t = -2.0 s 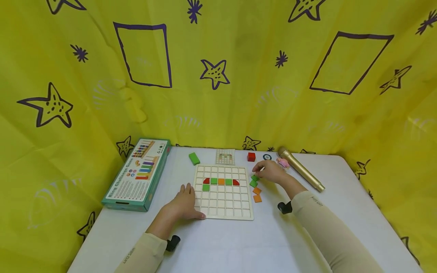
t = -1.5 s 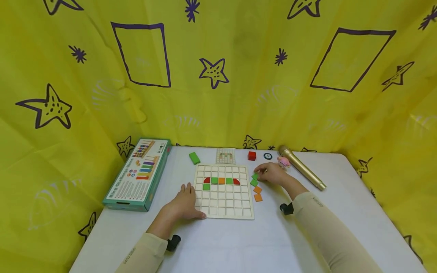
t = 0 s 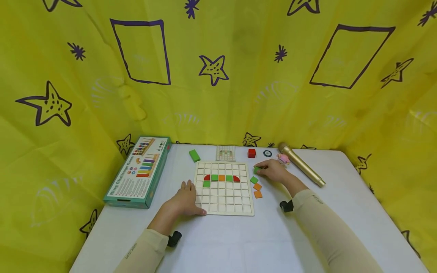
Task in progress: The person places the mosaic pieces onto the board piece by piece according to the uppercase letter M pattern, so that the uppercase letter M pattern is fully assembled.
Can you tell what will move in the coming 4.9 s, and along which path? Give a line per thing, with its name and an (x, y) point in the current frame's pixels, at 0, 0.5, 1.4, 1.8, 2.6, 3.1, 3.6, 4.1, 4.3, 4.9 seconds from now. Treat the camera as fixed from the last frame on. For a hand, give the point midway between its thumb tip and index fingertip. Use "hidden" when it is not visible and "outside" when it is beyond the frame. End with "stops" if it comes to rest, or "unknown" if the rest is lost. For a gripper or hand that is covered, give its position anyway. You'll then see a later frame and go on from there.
green square mosaic tile: (256, 171) (248, 168) (234, 174) (230, 177) (223, 182) stops
right hand: (259, 170) (251, 168) (238, 173) (233, 176) (227, 181) (225, 183) stops

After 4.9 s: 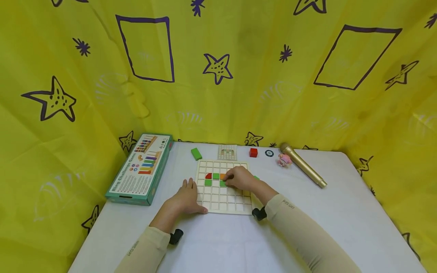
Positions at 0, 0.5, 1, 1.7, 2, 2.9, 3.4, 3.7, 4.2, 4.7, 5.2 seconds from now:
right hand: (227, 183) (236, 174) (244, 172) (252, 175) (255, 176) (257, 179) (256, 180) (256, 179) (256, 179) (257, 178) (255, 175)

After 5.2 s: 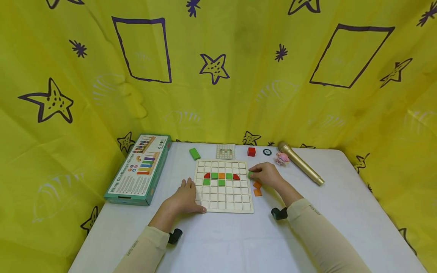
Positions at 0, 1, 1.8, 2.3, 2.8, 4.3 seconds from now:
green square mosaic tile: (251, 175) (242, 177) (238, 182) stops
right hand: (253, 174) (245, 177) (241, 181) stops

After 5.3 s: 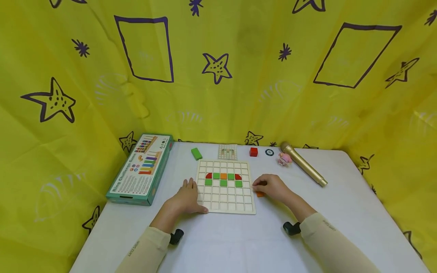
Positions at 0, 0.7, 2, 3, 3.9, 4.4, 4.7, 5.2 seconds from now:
orange square mosaic tile: (260, 194) (259, 193) (259, 194) (246, 183) (231, 182) (220, 182) (216, 183) (211, 186)
right hand: (257, 188) (262, 193) (263, 194) (250, 182) (235, 181) (224, 181) (220, 182) (215, 185)

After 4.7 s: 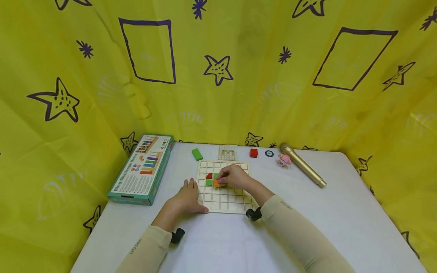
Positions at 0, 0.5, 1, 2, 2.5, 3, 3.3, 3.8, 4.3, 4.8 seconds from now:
orange square mosaic tile: (216, 183) (211, 186) (209, 190) stops
right hand: (220, 182) (216, 185) (213, 188) (212, 191) (212, 191) (213, 191) (218, 188) (234, 179) (250, 178) (260, 179)

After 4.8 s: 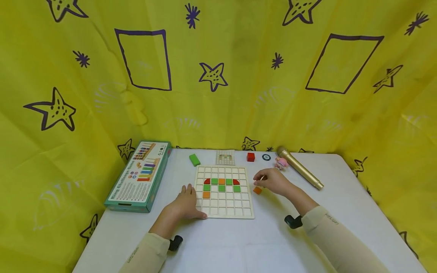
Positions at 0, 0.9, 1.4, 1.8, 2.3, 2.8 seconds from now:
orange square mosaic tile: (257, 190) (257, 189) (257, 188) (255, 188) (247, 188) (242, 191)
right hand: (258, 182) (261, 190) (260, 191) (259, 189) (251, 187) (247, 190)

